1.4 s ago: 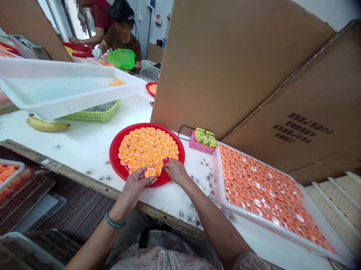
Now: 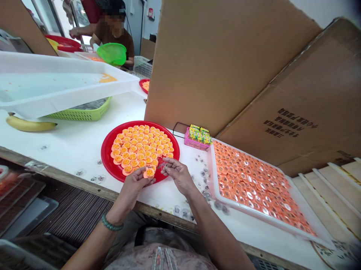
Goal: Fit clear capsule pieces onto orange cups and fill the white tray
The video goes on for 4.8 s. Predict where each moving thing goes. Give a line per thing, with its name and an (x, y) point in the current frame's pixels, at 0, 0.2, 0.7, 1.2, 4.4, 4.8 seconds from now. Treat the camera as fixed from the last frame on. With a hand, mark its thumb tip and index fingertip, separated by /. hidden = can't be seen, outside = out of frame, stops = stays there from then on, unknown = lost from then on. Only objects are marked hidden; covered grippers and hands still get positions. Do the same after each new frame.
orange flower-shaped cup: (149, 173) (151, 175) (157, 177) (160, 178) hidden hidden
clear capsule piece: (164, 170) (167, 171) (173, 176) (171, 182) hidden hidden
left hand: (154, 177)/(148, 168) (157, 178)/(150, 168) (164, 181)/(158, 171) (167, 182)/(161, 172) (193, 202)/(193, 191) (180, 202)/(183, 193)
right hand: (166, 168)/(164, 160) (169, 170)/(169, 165) (175, 175)/(174, 168) (170, 178)/(169, 173) (290, 167)/(285, 163) (181, 155)/(180, 156)

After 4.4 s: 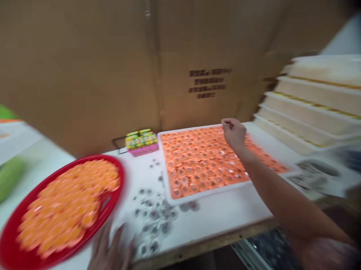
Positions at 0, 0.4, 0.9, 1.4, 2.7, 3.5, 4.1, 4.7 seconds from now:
orange flower-shaped cup: hidden (102, 190) (106, 193) (76, 218) (63, 237) (64, 237) (63, 235) (73, 230)
left hand: (132, 239)/(130, 224) (114, 253)/(116, 237) (70, 253)/(79, 240) (72, 214)/(81, 206) (64, 241)/(73, 222) (72, 238)/(77, 222) (73, 234)/(79, 221) (76, 234)/(81, 220)
right hand: (223, 124)/(219, 122) (106, 186)/(107, 187) (107, 194)/(108, 193) (73, 226)/(74, 217) (64, 239)/(71, 225) (63, 234)/(78, 224) (58, 246)/(68, 232) (67, 238)/(78, 222)

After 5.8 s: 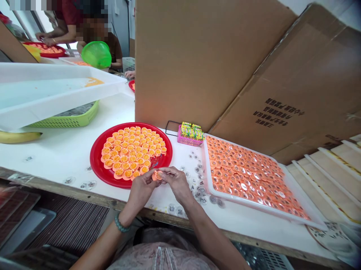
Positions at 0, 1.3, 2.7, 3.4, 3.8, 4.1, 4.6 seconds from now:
orange flower-shaped cup: (157, 176) (209, 167) hidden hidden hidden hidden hidden
clear capsule piece: (159, 175) (210, 166) hidden hidden hidden hidden hidden
right hand: (160, 173)/(159, 169) (209, 168)/(208, 166) (293, 167)/(294, 170) (155, 167)/(144, 166) (152, 170)/(148, 162) (152, 170)/(152, 165) (151, 164)/(154, 163)

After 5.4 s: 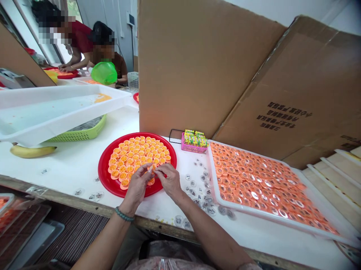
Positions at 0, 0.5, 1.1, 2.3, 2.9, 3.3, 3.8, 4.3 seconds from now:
orange flower-shaped cup: (152, 169) (153, 168) (156, 173) (161, 188) (163, 190) (161, 189) (162, 189) (158, 188)
clear capsule piece: hidden hidden hidden hidden (182, 183) (177, 185) (170, 192) (166, 195)
left hand: (154, 169)/(152, 164) (152, 169)/(151, 165) (153, 171)/(154, 169) (162, 183)/(163, 183) (167, 189)/(165, 184) (167, 191)/(163, 182) (168, 194)/(166, 183) (165, 192)/(162, 182)
right hand: (157, 171)/(154, 170) (158, 169)/(153, 166) (160, 175)/(156, 174) (186, 181)/(186, 180) (182, 182)/(182, 179) (179, 183)/(177, 176) (171, 186)/(171, 185) (169, 192)/(167, 187)

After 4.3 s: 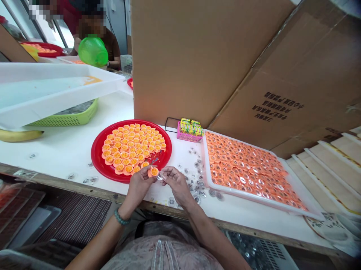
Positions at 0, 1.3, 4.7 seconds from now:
left hand: (159, 176)/(157, 167) (164, 177)/(161, 167) (189, 198)/(187, 191)
right hand: (163, 175)/(162, 171) (165, 175)/(166, 172) (290, 169)/(289, 171)

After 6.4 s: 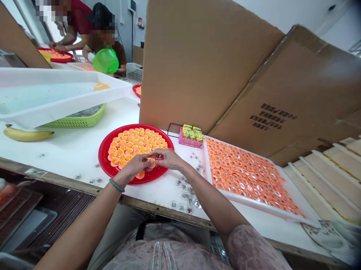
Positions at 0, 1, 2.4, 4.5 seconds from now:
orange flower-shaped cup: (151, 163) (151, 167) (155, 175) (262, 180)
clear capsule piece: hidden hidden (168, 176) (268, 180)
left hand: (157, 162)/(157, 158) (157, 164)/(154, 162) (153, 171)/(157, 168) unknown
right hand: (158, 160)/(151, 155) (186, 171)/(180, 166) (170, 176)/(168, 171) (279, 179)/(277, 181)

